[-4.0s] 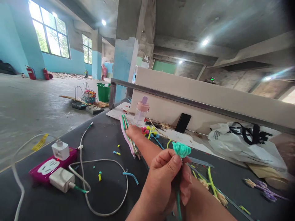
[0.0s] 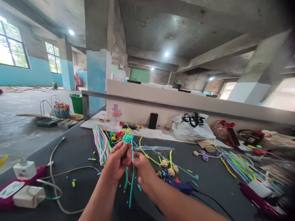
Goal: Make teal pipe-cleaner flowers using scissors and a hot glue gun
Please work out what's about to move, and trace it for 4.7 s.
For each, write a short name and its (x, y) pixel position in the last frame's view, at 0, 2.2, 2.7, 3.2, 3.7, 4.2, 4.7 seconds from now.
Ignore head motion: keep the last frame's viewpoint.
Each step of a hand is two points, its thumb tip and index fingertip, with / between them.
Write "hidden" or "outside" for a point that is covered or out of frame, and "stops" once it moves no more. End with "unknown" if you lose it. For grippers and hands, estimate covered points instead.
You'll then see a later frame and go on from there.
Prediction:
teal pipe-cleaner flower: (127, 139) hidden hidden hidden (140, 151) (150, 174) (155, 185)
teal pipe cleaner: (133, 172) hidden hidden hidden (133, 178) (144, 197) (145, 202)
red and yellow scissors: (164, 180) (164, 180) (164, 180) (164, 180) (163, 184) outside outside
blue hot glue gun: (177, 185) (174, 189) (193, 181) (193, 176) (197, 181) stops
right hand: (131, 157)/(134, 154) (189, 202)/(178, 187) (209, 191)/(199, 181) (200, 186)/(191, 173) (172, 205)/(157, 176) outside/(180, 216) (190, 220)/outside

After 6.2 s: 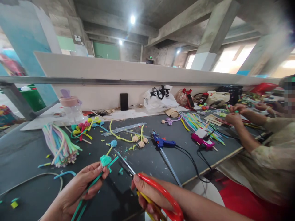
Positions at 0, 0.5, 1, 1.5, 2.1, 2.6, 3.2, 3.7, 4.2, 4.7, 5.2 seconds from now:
teal pipe-cleaner flower: (106, 161) (107, 162) (108, 162) (103, 165) (104, 166) (103, 166) (104, 166) (104, 165) (104, 165) stops
teal pipe cleaner: (94, 182) (94, 184) (95, 186) (91, 186) (92, 187) (92, 187) (90, 190) (91, 189) (91, 189) (93, 184) (91, 188)
red and yellow scissors: (140, 180) (138, 182) (137, 183) (136, 182) (135, 183) (137, 179) (135, 183) (134, 186) (133, 186) (137, 180) (137, 182)
left hand: (106, 166)/(105, 175) (108, 167)/(108, 175) (109, 168)/(108, 176) (105, 170)/(106, 177) (106, 171)/(106, 179) (103, 170)/(104, 180) (104, 171)/(105, 178) (104, 170)/(105, 179) (105, 172)/(106, 180) (101, 172)/(102, 179) (102, 172)/(102, 182)
right hand: (135, 173)/(133, 188) (130, 179)/(133, 193) (128, 181)/(133, 194) (129, 179)/(133, 193) (128, 182)/(134, 194) (129, 177)/(133, 188) (127, 182)/(133, 195) (123, 185)/(133, 197) (125, 186)/(133, 196) (128, 179)/(134, 190) (128, 183)/(135, 195)

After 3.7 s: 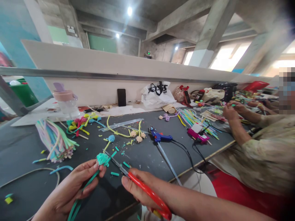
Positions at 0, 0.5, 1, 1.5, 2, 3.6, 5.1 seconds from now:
red and yellow scissors: (132, 177) (132, 177) (136, 172) (135, 174) (132, 178) (135, 173) (130, 180)
right hand: (122, 177)/(132, 188) (123, 178)/(132, 188) (127, 172)/(132, 182) (127, 175)/(134, 187) (124, 182)/(130, 189) (124, 175)/(131, 184) (121, 186)/(128, 191)

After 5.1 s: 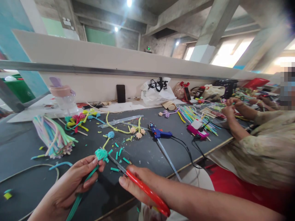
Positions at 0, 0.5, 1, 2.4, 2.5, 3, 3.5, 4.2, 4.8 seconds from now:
red and yellow scissors: (130, 175) (130, 175) (130, 175) (133, 168) (133, 170) (130, 174) (129, 173) (133, 170) (134, 171)
right hand: (121, 181)/(128, 185) (120, 180)/(127, 185) (121, 180)/(129, 185) (125, 170)/(131, 180) (124, 172)/(130, 180) (121, 180)/(129, 186) (121, 179)/(129, 186) (125, 176)/(129, 182) (125, 175)/(130, 183)

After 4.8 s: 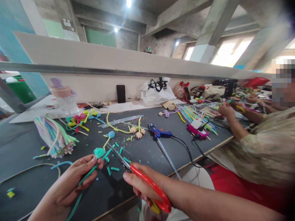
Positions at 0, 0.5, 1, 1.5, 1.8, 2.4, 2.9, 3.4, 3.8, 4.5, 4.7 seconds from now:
teal pipe cleaner: (93, 169) (92, 171) (92, 171) (95, 166) (94, 165) (96, 164) (95, 167) (95, 167) (98, 162) (100, 158) (99, 159)

